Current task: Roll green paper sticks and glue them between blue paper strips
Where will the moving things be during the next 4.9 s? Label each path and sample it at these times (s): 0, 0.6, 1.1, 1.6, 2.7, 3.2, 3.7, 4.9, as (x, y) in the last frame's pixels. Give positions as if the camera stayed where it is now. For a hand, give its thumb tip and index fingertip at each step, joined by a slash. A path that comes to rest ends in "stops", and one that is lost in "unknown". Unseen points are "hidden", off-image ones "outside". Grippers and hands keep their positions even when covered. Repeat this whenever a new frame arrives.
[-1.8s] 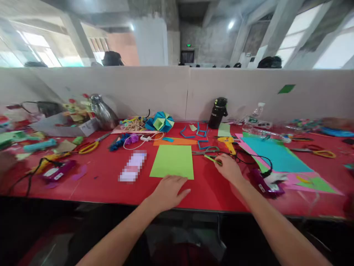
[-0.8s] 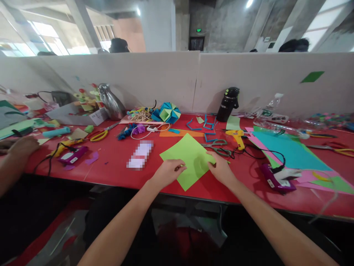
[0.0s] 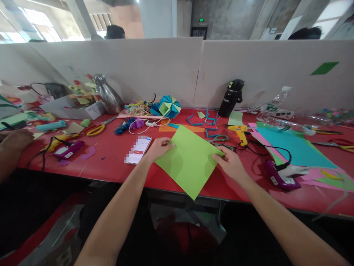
light green paper sheet: (188, 160) (185, 167) (196, 178) (195, 191) (202, 188) (202, 186) (202, 185) (201, 192)
left hand: (176, 145)/(173, 144) (170, 136)/(176, 145) (185, 156)/(184, 154) (193, 161)/(193, 159) (193, 161)/(191, 154) (196, 158)/(192, 154) (195, 157)/(193, 154) (195, 160)/(192, 158)
right hand: (213, 155)/(212, 151) (217, 167)/(201, 159) (211, 158)/(210, 166) (198, 172)/(194, 164) (201, 166)/(202, 158) (202, 165)/(204, 156) (203, 165)/(204, 157) (208, 157)/(208, 160)

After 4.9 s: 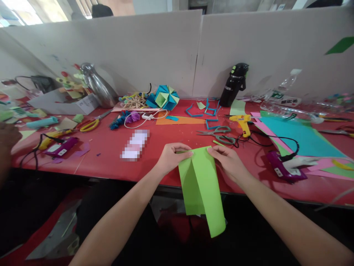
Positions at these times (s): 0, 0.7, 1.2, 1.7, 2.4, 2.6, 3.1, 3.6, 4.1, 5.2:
light green paper sheet: (201, 186) (190, 199) (190, 201) (192, 195) stops
rolled green paper stick: (219, 144) (222, 146) (200, 157) (200, 153) stops
left hand: (194, 153)/(191, 151) (194, 161)/(192, 157) (196, 163)/(194, 152) (194, 159)/(192, 151) (193, 156)/(192, 151) stops
right hand: (208, 150)/(208, 153) (229, 151)/(226, 150) (210, 157)/(207, 158) (210, 154)/(211, 153) (212, 150)/(209, 150) (212, 152)/(210, 151) stops

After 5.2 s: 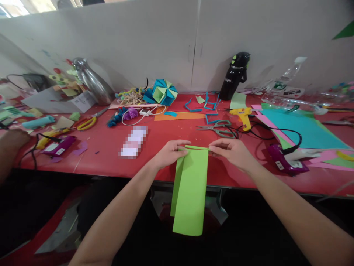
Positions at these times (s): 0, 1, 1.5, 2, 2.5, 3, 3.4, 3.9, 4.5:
light green paper sheet: (190, 191) (192, 190) (194, 189) (197, 186) (199, 183) (199, 183) (198, 187) (193, 189) (195, 187)
right hand: (210, 148)/(209, 147) (209, 147)/(207, 147) (205, 152)/(205, 146) (202, 155)/(198, 151) (201, 155)/(198, 149) (201, 156)/(198, 150) (209, 143)/(206, 145) (211, 143)/(206, 146) (208, 150)/(206, 144)

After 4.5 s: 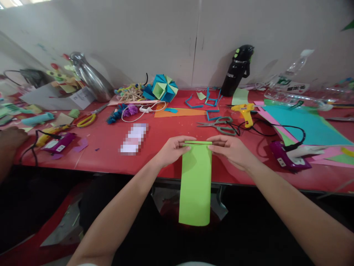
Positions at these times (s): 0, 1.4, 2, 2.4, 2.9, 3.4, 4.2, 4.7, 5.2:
right hand: (209, 147)/(207, 141) (207, 147)/(205, 146) (205, 149)/(202, 146) (205, 150)/(201, 147) (204, 150)/(201, 149) (205, 147)/(201, 149) (206, 146)/(203, 146) (206, 146)/(203, 148) (207, 144)/(205, 148)

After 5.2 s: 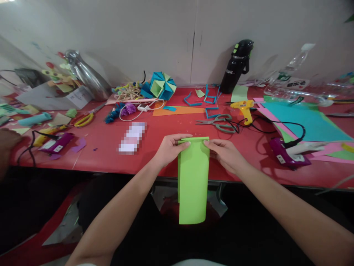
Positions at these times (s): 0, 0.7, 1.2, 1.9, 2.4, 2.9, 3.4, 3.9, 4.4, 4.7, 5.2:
light green paper sheet: (194, 181) (200, 174) (197, 178) (194, 178) (195, 179) (194, 179) (193, 169) (199, 165) (193, 153) (201, 150) (204, 152)
rolled green paper stick: (195, 138) (173, 133) (160, 134) stops
left hand: (193, 144)/(193, 137) (175, 132)/(174, 126) (190, 141)/(190, 139) (193, 145)/(190, 141) (189, 145)/(189, 141) (190, 146)/(189, 140) (187, 140)/(184, 134) (184, 135)/(181, 132) (177, 130)/(174, 127) (180, 135)/(175, 131) (182, 151)/(184, 139)
right hand: (205, 142)/(204, 147) (210, 138)/(209, 141) (206, 141)/(205, 144) (205, 141)/(204, 144) (206, 141)/(204, 143) (207, 140)/(204, 142) (202, 145)/(202, 151) (203, 141)/(210, 153) (201, 146)/(201, 153) (209, 141)/(216, 151) (218, 144)/(220, 149)

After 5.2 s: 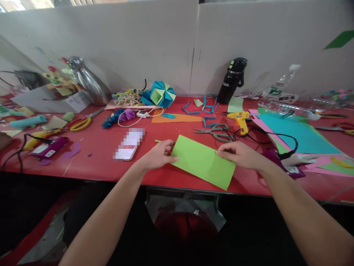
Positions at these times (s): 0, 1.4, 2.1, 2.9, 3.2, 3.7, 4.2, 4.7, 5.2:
light green paper sheet: (203, 161) (184, 160) (193, 159) (197, 176) (202, 179) (191, 168) (192, 165) (188, 183) (205, 172)
left hand: (181, 160)/(183, 148) (166, 143)/(165, 145) (178, 152)/(177, 152) (188, 160)/(186, 163) (188, 159)/(190, 163) (175, 149)/(178, 150) (173, 147)/(174, 149) (190, 164)/(193, 166) (177, 162)/(180, 165)
right hand: (217, 154)/(219, 159) (222, 148)/(221, 152) (211, 147)/(206, 148) (201, 161)/(198, 157) (202, 162)/(202, 164) (211, 158)/(210, 161) (211, 149)/(206, 148) (197, 165)/(195, 167) (216, 156)/(213, 158)

